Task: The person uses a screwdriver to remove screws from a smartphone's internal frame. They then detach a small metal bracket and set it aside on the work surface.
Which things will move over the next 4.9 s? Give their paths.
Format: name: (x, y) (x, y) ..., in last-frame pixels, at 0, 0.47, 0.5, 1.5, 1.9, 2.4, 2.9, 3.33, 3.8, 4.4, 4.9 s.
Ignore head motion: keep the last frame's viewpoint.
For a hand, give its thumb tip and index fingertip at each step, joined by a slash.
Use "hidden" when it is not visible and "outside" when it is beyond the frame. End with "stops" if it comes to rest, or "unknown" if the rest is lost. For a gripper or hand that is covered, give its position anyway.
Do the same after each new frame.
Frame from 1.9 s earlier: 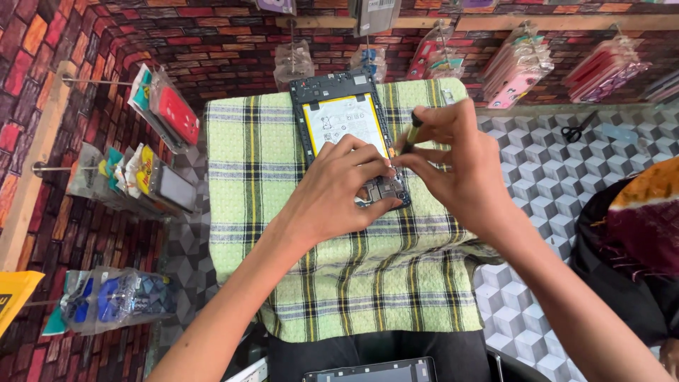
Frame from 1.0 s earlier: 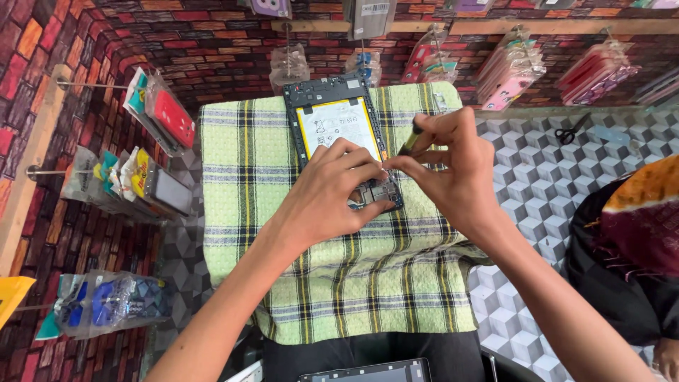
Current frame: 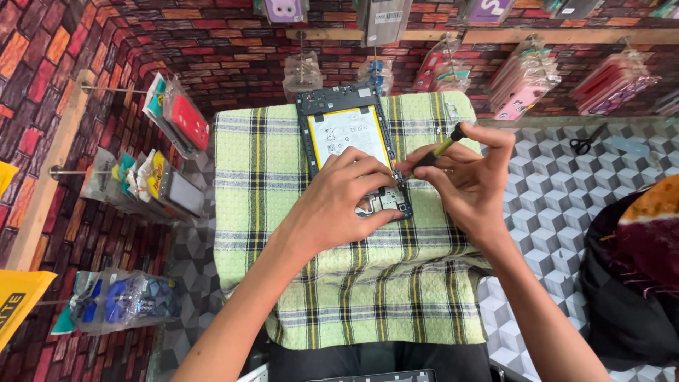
green and black precision screwdriver: (437, 151) (425, 158) (425, 154) (420, 156) (426, 150) (411, 154) (408, 158) (434, 186) (429, 180) (419, 182) (479, 150)
left hand: (396, 220)/(390, 190) (398, 219)/(390, 191) (398, 219)/(391, 190) (373, 193)/(383, 187) (363, 213)/(388, 217) (369, 225)/(383, 224) (370, 222)/(393, 221) (371, 218)/(391, 220) (366, 217)/(389, 219) (368, 213)/(384, 219) (368, 199)/(386, 194)
right hand: (423, 174)/(460, 136) (419, 169)/(446, 141) (418, 167)/(450, 140) (408, 166)/(444, 135) (423, 162)/(449, 130) (420, 170)/(427, 134) (418, 172)/(424, 135) (411, 217)/(416, 173) (409, 217)/(417, 201) (409, 214)/(413, 205) (484, 146)/(460, 154)

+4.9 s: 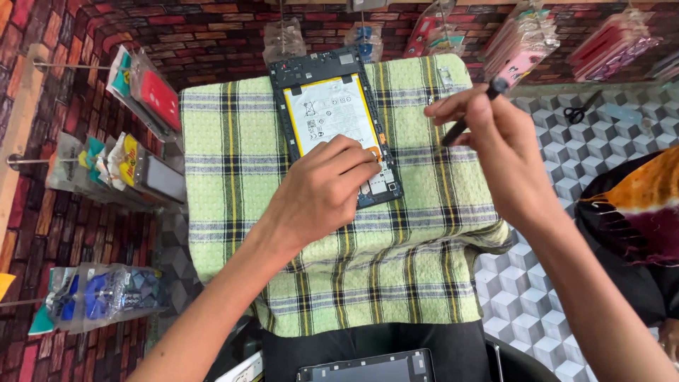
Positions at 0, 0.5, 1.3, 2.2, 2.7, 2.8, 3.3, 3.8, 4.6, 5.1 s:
green and black precision screwdriver: (470, 116) (477, 97) (505, 71) (434, 72) (413, 84) (413, 86) (412, 153) (411, 157) (417, 151) (462, 112)
left hand: (352, 175)/(372, 169) (358, 178)/(381, 169) (354, 178)/(385, 170) (354, 179)/(385, 169) (353, 177)/(383, 167) (350, 178)/(376, 167) (345, 162)/(365, 152) (342, 160)/(362, 153) (342, 162)/(363, 151) (357, 178)/(383, 170)
right hand: (476, 111)/(450, 122) (451, 119)/(521, 70) (471, 81)/(543, 64) (425, 86)/(436, 85) (417, 93)/(430, 95) (411, 97)/(426, 93) (400, 169)/(404, 168) (399, 171)/(407, 163) (398, 165)/(412, 172) (455, 108)/(437, 122)

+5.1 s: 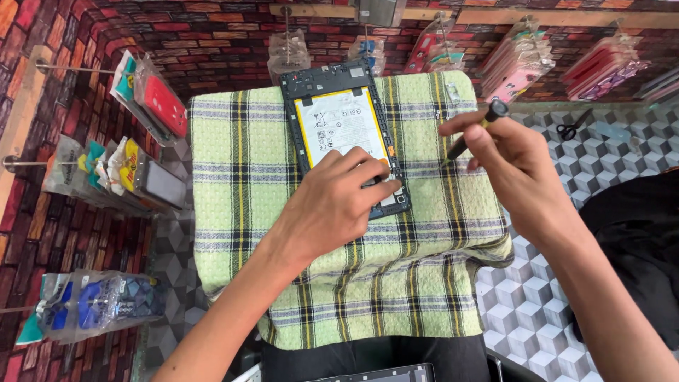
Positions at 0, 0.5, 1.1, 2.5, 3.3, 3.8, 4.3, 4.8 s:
green and black precision screwdriver: (473, 132) (476, 136) (462, 152) (465, 155) (423, 154) (423, 156) (418, 160) (428, 150)
right hand: (467, 127)/(448, 140) (452, 155)/(518, 105) (438, 169)/(499, 141) (437, 171)/(502, 138) (423, 177)/(450, 140) (415, 168)/(452, 139) (415, 172)/(436, 141) (419, 172)/(456, 133)

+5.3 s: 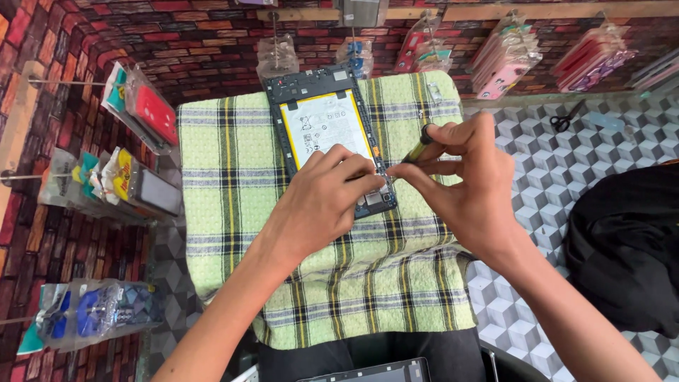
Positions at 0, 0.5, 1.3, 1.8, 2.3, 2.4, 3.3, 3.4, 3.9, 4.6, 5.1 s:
green and black precision screwdriver: (417, 150) (404, 163) (407, 150) (411, 155) (401, 154) (412, 143) (426, 150) (422, 153) (468, 66) (399, 115) (400, 130)
left hand: (349, 193)/(378, 182) (349, 194)/(378, 182) (350, 191)/(377, 180) (349, 192)/(376, 183) (352, 193)/(378, 180) (351, 193)/(379, 180) (347, 192)/(378, 181) (347, 192)/(379, 182) (347, 187)/(379, 181) (349, 189)/(376, 181) (337, 171)/(353, 178)
right hand: (404, 163)/(444, 136) (400, 176)/(429, 157) (408, 165)/(432, 139) (402, 168)/(434, 142) (400, 165)/(416, 131) (399, 163)/(427, 128) (409, 164)/(456, 135) (413, 175)/(458, 141) (463, 95)/(478, 35) (393, 123)/(400, 111) (393, 137)/(390, 125)

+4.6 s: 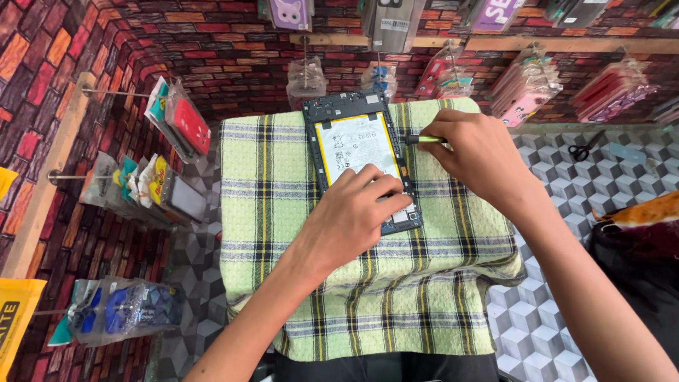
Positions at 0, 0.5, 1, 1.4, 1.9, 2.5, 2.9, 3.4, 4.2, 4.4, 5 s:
green and black precision screwdriver: (426, 139) (428, 154) (400, 219) (390, 231) (416, 215) (436, 228) (403, 236) (395, 227) (396, 230) (396, 230) (397, 193)
left hand: (375, 207)/(402, 200) (365, 188)/(381, 197) (345, 183)/(360, 188) (347, 181)/(360, 184) (354, 181)/(361, 185) (352, 183)/(362, 185) (356, 185)/(361, 186) (360, 183)/(364, 184) (360, 186)/(363, 185) (361, 193)/(363, 187) (351, 183)/(365, 176)
right hand: (421, 146)/(428, 136) (421, 160)/(419, 148) (406, 227)/(399, 215) (403, 231)/(398, 220) (423, 219)/(402, 207) (421, 239)/(433, 235) (391, 246)/(402, 235) (392, 236)/(404, 234) (391, 237)/(400, 234) (393, 239)/(404, 233) (397, 217)/(409, 213)

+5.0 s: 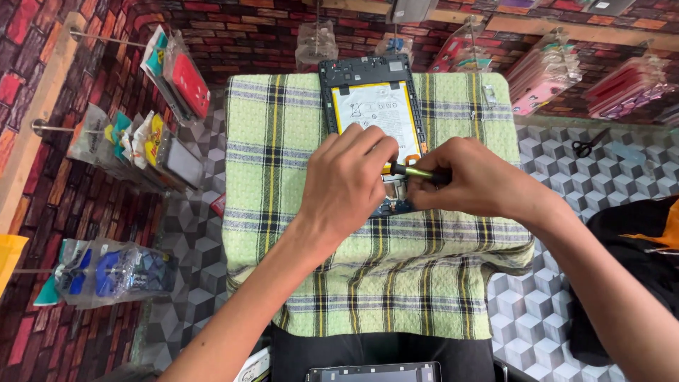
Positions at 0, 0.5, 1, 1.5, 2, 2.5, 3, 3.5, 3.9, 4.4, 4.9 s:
green and black precision screwdriver: (419, 173) (413, 177) (418, 178) (446, 202) (424, 213) (439, 206) (473, 170) (468, 167) (456, 212) (400, 256) (435, 190)
tiny metal bracket: hidden hidden hidden hidden hidden hidden (436, 185) (429, 171) (418, 151) (415, 146) (413, 144)
left hand: (371, 158)/(388, 152) (355, 146)/(381, 132) (357, 150)/(383, 135) (369, 149)/(385, 149) (368, 153)/(384, 151) (373, 158)/(385, 156) (431, 201)/(422, 176) (418, 181)/(423, 171) (409, 157)/(410, 148) (407, 152)/(406, 146) (406, 148)/(405, 142)
right hand: (417, 198)/(429, 195) (413, 199)/(430, 193) (410, 200)/(419, 188) (431, 212)/(440, 201) (411, 219)/(426, 217) (425, 224)/(436, 219) (452, 178)/(446, 186) (441, 176)/(434, 182) (432, 220)/(436, 212) (428, 244)/(417, 234) (415, 206)/(417, 192)

